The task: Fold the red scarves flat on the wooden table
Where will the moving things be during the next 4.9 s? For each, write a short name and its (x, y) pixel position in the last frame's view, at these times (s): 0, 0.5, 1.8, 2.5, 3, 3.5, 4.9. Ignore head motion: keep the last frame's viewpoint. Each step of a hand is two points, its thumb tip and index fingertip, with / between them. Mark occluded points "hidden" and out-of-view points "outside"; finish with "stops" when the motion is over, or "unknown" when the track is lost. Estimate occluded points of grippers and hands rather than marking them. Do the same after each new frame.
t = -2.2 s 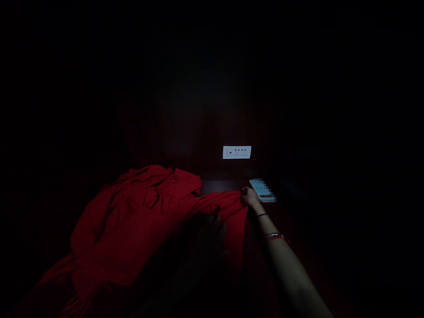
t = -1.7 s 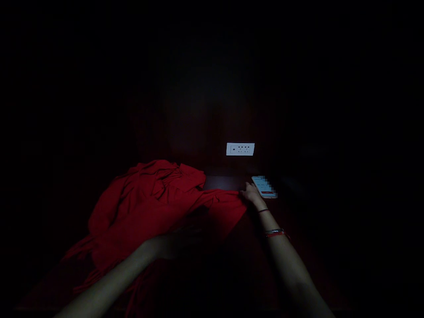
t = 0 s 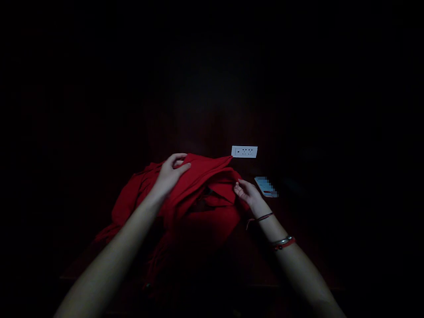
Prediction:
red fringed scarf: (202, 199) (236, 224) (233, 207) (231, 199) (229, 202) (226, 200) (226, 210)
left hand: (191, 167)/(189, 159) (209, 227)/(210, 211) unknown
right hand: (238, 182)/(234, 181) (254, 219)/(260, 201) (236, 195)/(238, 193) (239, 182)/(239, 179) (224, 175)/(224, 172) (233, 174)/(230, 169) (232, 214)/(231, 213)

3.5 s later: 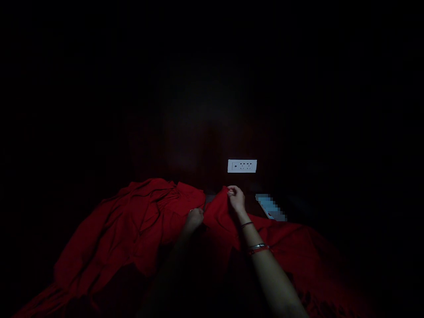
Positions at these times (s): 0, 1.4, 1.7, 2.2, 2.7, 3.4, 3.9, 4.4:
red fringed scarf: (224, 234) (225, 255) (223, 249) (223, 250) (228, 271) (228, 271) (228, 271) (222, 270)
right hand: (230, 194)/(227, 188) (232, 252)/(231, 248) (229, 259)/(233, 249) (239, 259)/(237, 253) (228, 269)/(227, 244) (235, 276)/(231, 242) (226, 272)/(226, 243) (300, 260)/(297, 225)

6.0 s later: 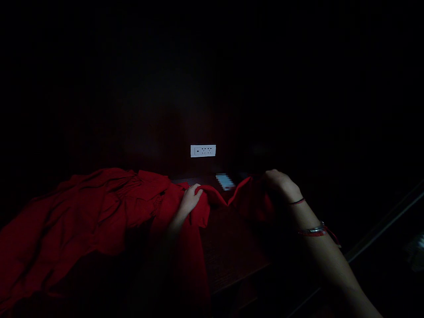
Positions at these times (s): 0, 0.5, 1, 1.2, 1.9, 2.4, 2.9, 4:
red fringed scarf: (192, 223) (188, 222) (188, 210) (181, 208) (180, 209) (184, 211) stops
left hand: (202, 190)/(204, 189) (190, 191)/(192, 192) (173, 189)/(172, 184) (164, 188)/(169, 182) (163, 180)/(164, 179) (169, 188)/(166, 184) (169, 187)/(168, 182) unknown
right hand: (265, 178)/(263, 180) (236, 208)/(238, 210) (190, 188)/(191, 186) (193, 189)/(192, 190) (193, 184)/(194, 183) (195, 181)/(195, 184) (196, 184)/(195, 183) (190, 194)/(191, 192)

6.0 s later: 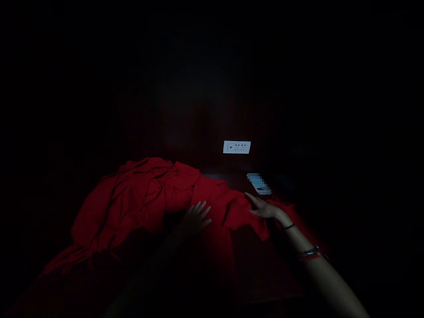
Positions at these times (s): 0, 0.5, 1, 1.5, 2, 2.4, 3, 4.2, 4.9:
red fringed scarf: (217, 219) (217, 226) (216, 223) (218, 221) (212, 224) (212, 227) (215, 223) (216, 227) (221, 228)
left hand: (208, 219)/(210, 206) (206, 220)/(208, 210) (206, 220)/(206, 207) (211, 218)/(209, 204) (191, 211)/(196, 204) (189, 203)/(191, 203) (205, 212)/(207, 202) (207, 215)/(210, 205) (231, 211)/(230, 201)
right hand: (246, 212)/(244, 193) (272, 220)/(264, 212) (270, 195)/(266, 188) (245, 202)/(242, 199) (222, 213)/(221, 213) (220, 229)/(214, 223) (222, 233)/(213, 223) (271, 222)/(263, 212) (273, 243)/(268, 241)

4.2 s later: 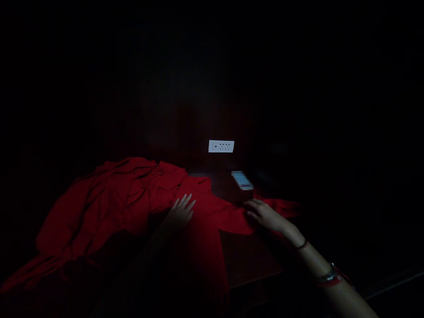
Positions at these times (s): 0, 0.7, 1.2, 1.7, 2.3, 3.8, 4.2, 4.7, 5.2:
red fringed scarf: (202, 223) (207, 223) (210, 221) (205, 209) (202, 209) stops
left hand: (193, 212)/(196, 202) (216, 207)/(215, 197) (208, 213)/(205, 200) (193, 174)/(190, 170) (194, 179)/(190, 176) (182, 174)/(184, 172) (187, 172)/(188, 171) (192, 170)/(195, 170) (187, 173)/(189, 170)
right hand: (252, 213)/(245, 205) (254, 231)/(250, 230) (228, 214)/(227, 202) unknown

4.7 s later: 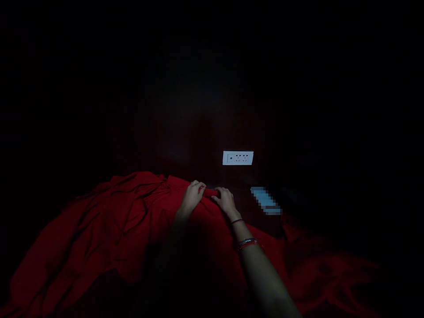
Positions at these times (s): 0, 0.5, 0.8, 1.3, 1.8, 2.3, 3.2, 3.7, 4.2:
red fringed scarf: (211, 234) (211, 235) (212, 235) (213, 252) (213, 252) (213, 252) (208, 253) (209, 246) (209, 250)
left hand: (203, 187)/(206, 188) (197, 191)/(200, 187) (203, 190)/(202, 183) (206, 228)/(203, 214) (207, 259)/(205, 237) (194, 242)/(192, 229) (182, 227)/(184, 218) (187, 209)/(187, 210) (200, 202)/(207, 198)
right hand: (215, 195)/(215, 191) (221, 194)/(221, 195) (221, 196)/(221, 191) (225, 189)/(223, 187) (224, 263)/(220, 240) (224, 255)/(220, 234) (219, 239)/(216, 239) (227, 240)/(224, 239) (225, 244)/(222, 232)

